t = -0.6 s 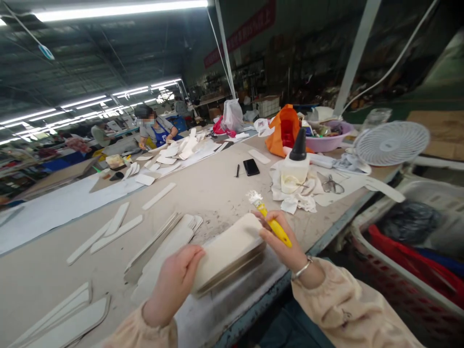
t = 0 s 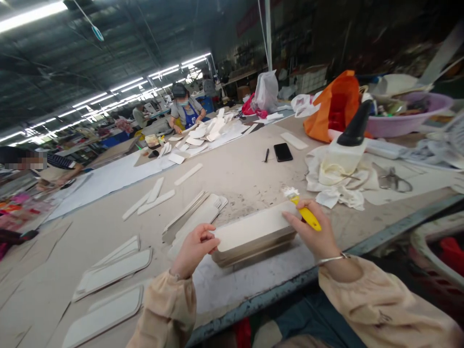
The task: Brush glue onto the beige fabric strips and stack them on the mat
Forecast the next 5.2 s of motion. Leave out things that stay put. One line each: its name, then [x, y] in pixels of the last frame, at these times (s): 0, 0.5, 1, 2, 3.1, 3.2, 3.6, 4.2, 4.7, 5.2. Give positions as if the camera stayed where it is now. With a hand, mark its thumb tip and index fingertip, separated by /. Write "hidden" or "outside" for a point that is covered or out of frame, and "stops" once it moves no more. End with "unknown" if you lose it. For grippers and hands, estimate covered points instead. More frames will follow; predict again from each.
yellow glue brush: [304, 211] [295, 216] [294, 218] [297, 218] [313, 228] [313, 230] [316, 233] [312, 234] [309, 236] [305, 238]
off-white fabric strip: [254, 227] [247, 234] [248, 233] [257, 231] [262, 229] [267, 233] [276, 238] [270, 234] [251, 231] [250, 234]
beige rounded backing panel: [249, 236] [249, 236] [249, 236] [251, 237] [259, 230] [264, 232] [273, 237] [266, 234] [249, 231] [250, 235]
left hand: [221, 239]/[216, 232] [217, 245]/[215, 235] [218, 244]/[217, 237] [220, 241]/[215, 234] [227, 203]/[220, 196] [229, 201]/[221, 194] [253, 204]/[244, 200] [238, 201]/[236, 197] [215, 203]/[218, 196] [214, 205]/[220, 197]
right hand: [287, 214]/[298, 211] [280, 220]/[288, 216] [282, 221]/[285, 216] [285, 221]/[290, 216] [294, 232]/[305, 230] [293, 233]/[306, 230] [296, 235]/[310, 233] [296, 237]/[306, 233] [291, 243]/[302, 237] [287, 247]/[299, 239]

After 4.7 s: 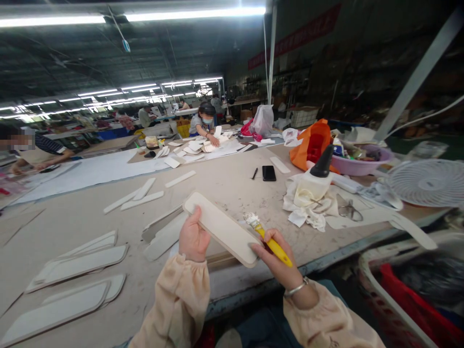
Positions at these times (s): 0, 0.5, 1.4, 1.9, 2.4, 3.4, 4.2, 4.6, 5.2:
yellow glue brush: [270, 243] [268, 244] [265, 258] [269, 249] [273, 241] [222, 235] [261, 223] [213, 241] [266, 223]
off-white fabric strip: [222, 228] [222, 231] [206, 251] [62, 292] [75, 277] stops
beige rounded backing panel: [222, 230] [222, 233] [208, 253] [66, 294] [76, 278] stops
left hand: [199, 206]/[203, 200] [198, 207]/[205, 202] [196, 231]/[200, 227] [81, 269]/[87, 264] unknown
right hand: [255, 246]/[266, 243] [252, 251]/[264, 245] [249, 263]/[257, 258] unknown

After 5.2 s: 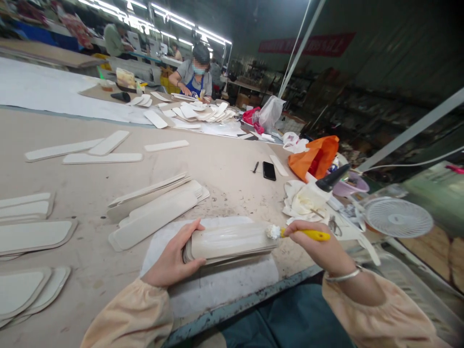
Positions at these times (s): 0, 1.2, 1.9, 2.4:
yellow glue brush: [300, 233] [233, 244] [289, 238] [289, 256]
right hand: [292, 234]/[285, 238] [236, 248]/[227, 253] [284, 241]/[276, 241] [283, 255]/[274, 255]

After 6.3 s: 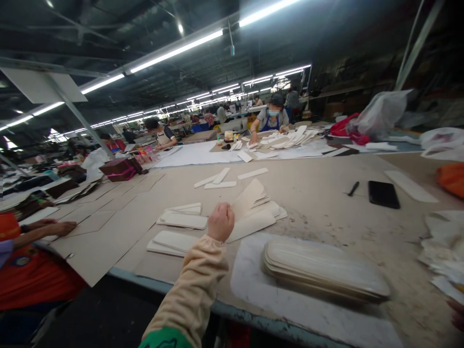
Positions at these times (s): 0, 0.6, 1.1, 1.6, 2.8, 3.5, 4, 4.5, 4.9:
yellow glue brush: hidden [432, 317] [418, 280] [396, 270] [378, 270] [449, 286] outside outside outside
off-white fabric strip: [245, 199] [337, 310] [323, 257] [314, 258] [308, 251] [327, 251] [366, 272] [422, 314] outside
beige rounded backing panel: [323, 265] [323, 265] [323, 265] [323, 265] [307, 254] [328, 254] [368, 275] [421, 317] outside
left hand: [230, 212]/[233, 211] [299, 294]/[308, 299] [278, 245]/[271, 234] [272, 247]/[271, 236] [279, 241]/[271, 236] [293, 228]/[286, 223] [308, 240]/[304, 237] [342, 282]/[345, 275] outside

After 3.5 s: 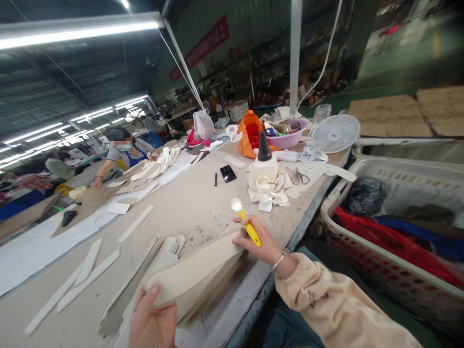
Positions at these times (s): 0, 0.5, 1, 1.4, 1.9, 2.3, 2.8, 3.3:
yellow glue brush: [247, 224] [268, 217] [285, 211] [277, 213] [274, 216] [272, 219] [272, 220] [267, 228]
off-white fabric strip: [194, 270] [217, 260] [244, 258] [275, 281] [274, 285] [274, 284] [275, 287] [275, 300]
beige rounded backing panel: [195, 273] [219, 262] [246, 260] [277, 282] [276, 286] [276, 286] [277, 289] [277, 302]
left hand: [160, 280]/[153, 280] [179, 275]/[178, 273] [211, 285]/[214, 273] [276, 321]/[280, 313] [279, 323]/[281, 319] [283, 331]/[285, 324] [286, 335]/[286, 324] [274, 312]/[280, 307]
right hand: [236, 241]/[245, 228] [254, 225]/[265, 221] [268, 215]/[278, 211] [264, 217]/[273, 214] [261, 224]/[271, 217] [259, 228]/[269, 220] [258, 230]/[268, 222] [254, 242]/[263, 232]

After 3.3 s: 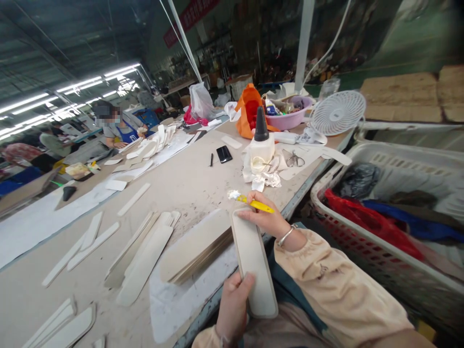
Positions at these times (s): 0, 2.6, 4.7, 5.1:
yellow glue brush: [253, 203] [264, 151] [222, 209] [175, 253]
off-white fabric strip: [254, 263] hidden outside outside
beige rounded backing panel: [254, 264] hidden outside outside
right hand: [239, 215]/[249, 206] [256, 152]/[259, 157] [219, 206]/[217, 211] [168, 253]/[174, 256]

